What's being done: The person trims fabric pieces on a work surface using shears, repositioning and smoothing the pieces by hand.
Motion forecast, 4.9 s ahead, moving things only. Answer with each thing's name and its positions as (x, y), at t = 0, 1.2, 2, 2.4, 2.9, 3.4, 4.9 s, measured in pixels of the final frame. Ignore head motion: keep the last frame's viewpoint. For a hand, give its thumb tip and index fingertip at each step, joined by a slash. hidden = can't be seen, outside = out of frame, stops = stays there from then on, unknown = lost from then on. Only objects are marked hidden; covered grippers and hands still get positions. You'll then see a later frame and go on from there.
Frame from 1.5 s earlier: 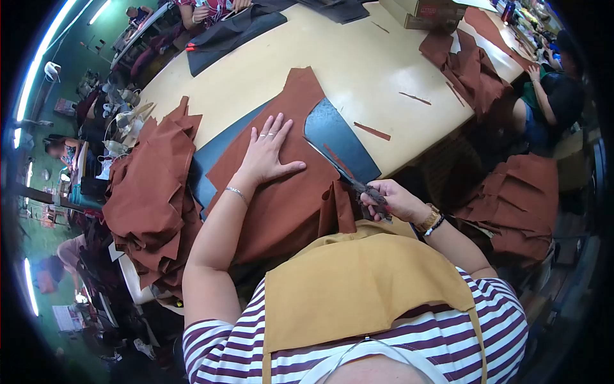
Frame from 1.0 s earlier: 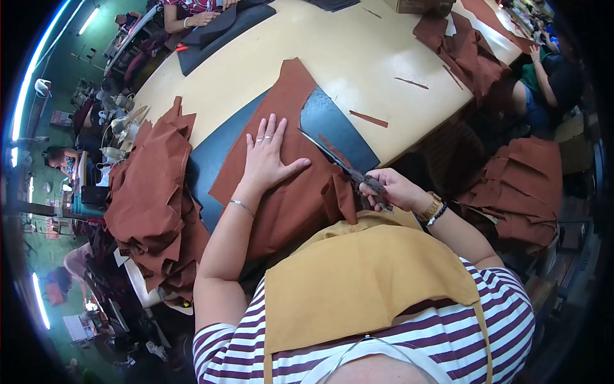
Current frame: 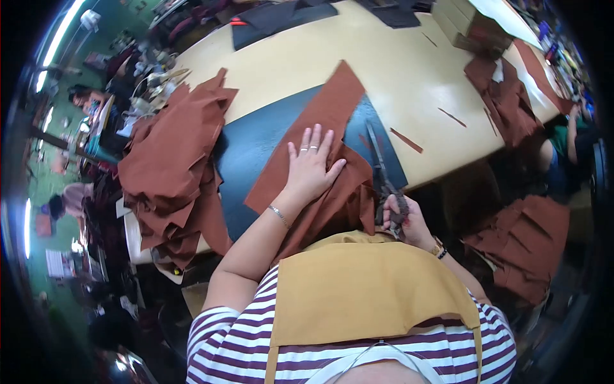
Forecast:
large metal shears with wrapped handles: (384, 179) (453, 105) (459, 114) (459, 114) (459, 114) (459, 114) (451, 106)
rust-brown fabric piece: (312, 173) (188, 133) stops
rust-brown fabric piece: hidden hidden hidden (538, 246) (536, 234) (544, 142) (274, 108)
left hand: (341, 162)/(329, 132) (257, 140)/(243, 119) (351, 140)/(348, 123) (350, 142)/(348, 124) (379, 151)/(384, 143) outside (296, 147)/(281, 110)
right hand: (390, 201)/(386, 205) (463, 125)/(464, 128) (487, 137)/(491, 136) (515, 219)/(523, 219) (538, 232)/(545, 231) (546, 116)/(541, 108) (461, 129)/(466, 118)

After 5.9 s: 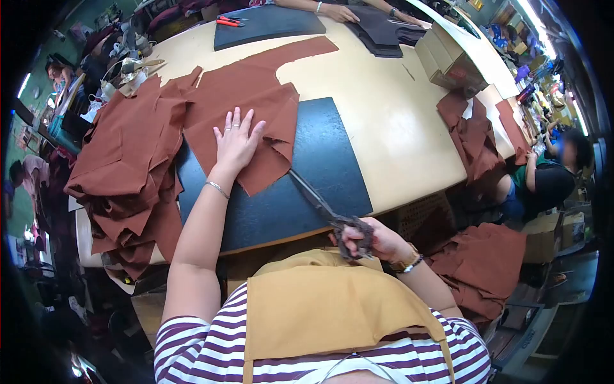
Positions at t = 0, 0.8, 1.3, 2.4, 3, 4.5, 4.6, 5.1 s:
large metal shears with wrapped handles: (331, 215) (406, 179) (383, 200) (360, 217) (362, 219) (365, 212) stops
rust-brown fabric piece: (242, 110) (255, 126) (248, 132) hidden hidden hidden hidden (234, 132)
left hand: (263, 127)/(249, 111) (249, 158)/(241, 120) (355, 169)/(361, 146) unknown
right hand: (345, 228)/(343, 238) (409, 196)/(398, 201) (389, 217)/(380, 225) (363, 233)/(362, 240) (365, 240)/(364, 247) (369, 230)/(366, 235) (367, 233)/(366, 238) (364, 230)/(360, 233)

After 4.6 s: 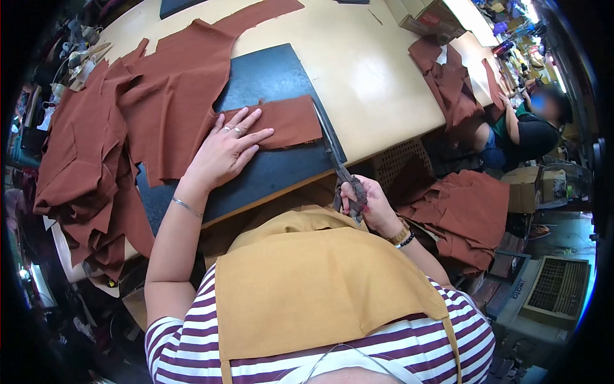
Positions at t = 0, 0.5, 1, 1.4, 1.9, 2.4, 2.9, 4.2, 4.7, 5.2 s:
large metal shears with wrapped handles: (339, 164) (336, 161) (378, 153) (365, 153) (343, 180) (335, 187) (334, 191) (320, 182) (316, 179) (311, 177)
rust-brown fabric piece: hidden (181, 96) (186, 94) (214, 71) (176, 85) (188, 100) (185, 100) hidden hidden (200, 80)
right hand: (343, 186)/(343, 192) (339, 183)/(336, 187) (393, 159)/(379, 176) (372, 185)/(367, 193) (363, 212)/(368, 214) (360, 212)/(366, 215) (357, 217)/(364, 220) (339, 209)/(346, 213) (331, 202)/(343, 210) (324, 200)/(336, 208)

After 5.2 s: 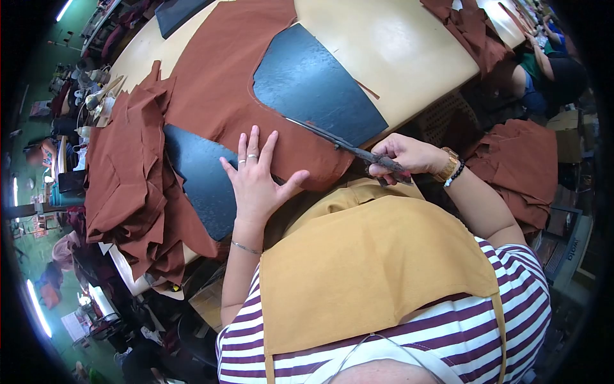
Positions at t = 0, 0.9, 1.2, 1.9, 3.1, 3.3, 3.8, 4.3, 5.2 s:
large metal shears with wrapped handles: (353, 150) (350, 153) (352, 154) (350, 154) (344, 151) (341, 150) (342, 147) (343, 145) (345, 143)
rust-brown fabric piece: (219, 82) (229, 95) (231, 93) (236, 88) (231, 108) (232, 105) (235, 96) (229, 107) (235, 114)
left hand: (302, 172)/(273, 135) (290, 166)/(253, 125) (295, 168)/(255, 127) (280, 147)/(251, 99) (302, 160)/(255, 120) unknown
right hand: (370, 171)/(385, 177) (368, 175)/(379, 179) (370, 174)/(382, 180) (365, 173)/(376, 179) (367, 171)/(374, 178) (364, 170)/(371, 177) (361, 166)/(367, 174) (359, 162)/(365, 173) (356, 157)/(361, 170)

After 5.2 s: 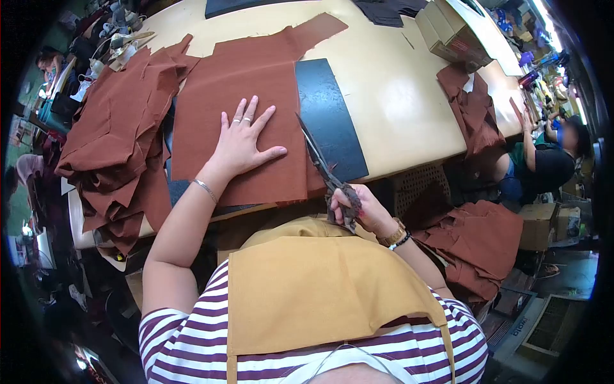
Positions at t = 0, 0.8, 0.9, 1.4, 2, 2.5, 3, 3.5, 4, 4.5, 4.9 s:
rust-brown fabric piece: (242, 115) (242, 128) (242, 129) (245, 133) (247, 138) (249, 141) (248, 144) (249, 143) (251, 147) (248, 138) (249, 152)

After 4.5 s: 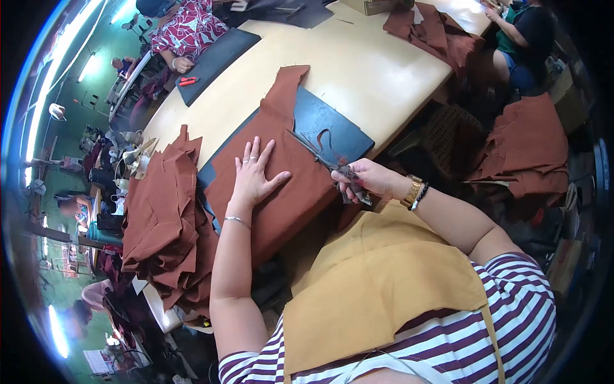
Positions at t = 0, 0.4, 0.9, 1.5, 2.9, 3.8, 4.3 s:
large metal shears with wrapped handles: (331, 166) (333, 169) (333, 172) (343, 174) (391, 137) (354, 155) (338, 155)
rust-brown fabric piece: (264, 173) (270, 182) hidden hidden (241, 201) (228, 197) (225, 198)
left hand: (289, 175)/(271, 142) (297, 183)/(269, 154) unknown
right hand: (333, 172)/(346, 189) (336, 176)/(348, 191) (335, 179)/(344, 195) (353, 179)/(364, 197) (400, 154)/(392, 165) (376, 160)/(373, 185) (353, 161)/(355, 183)

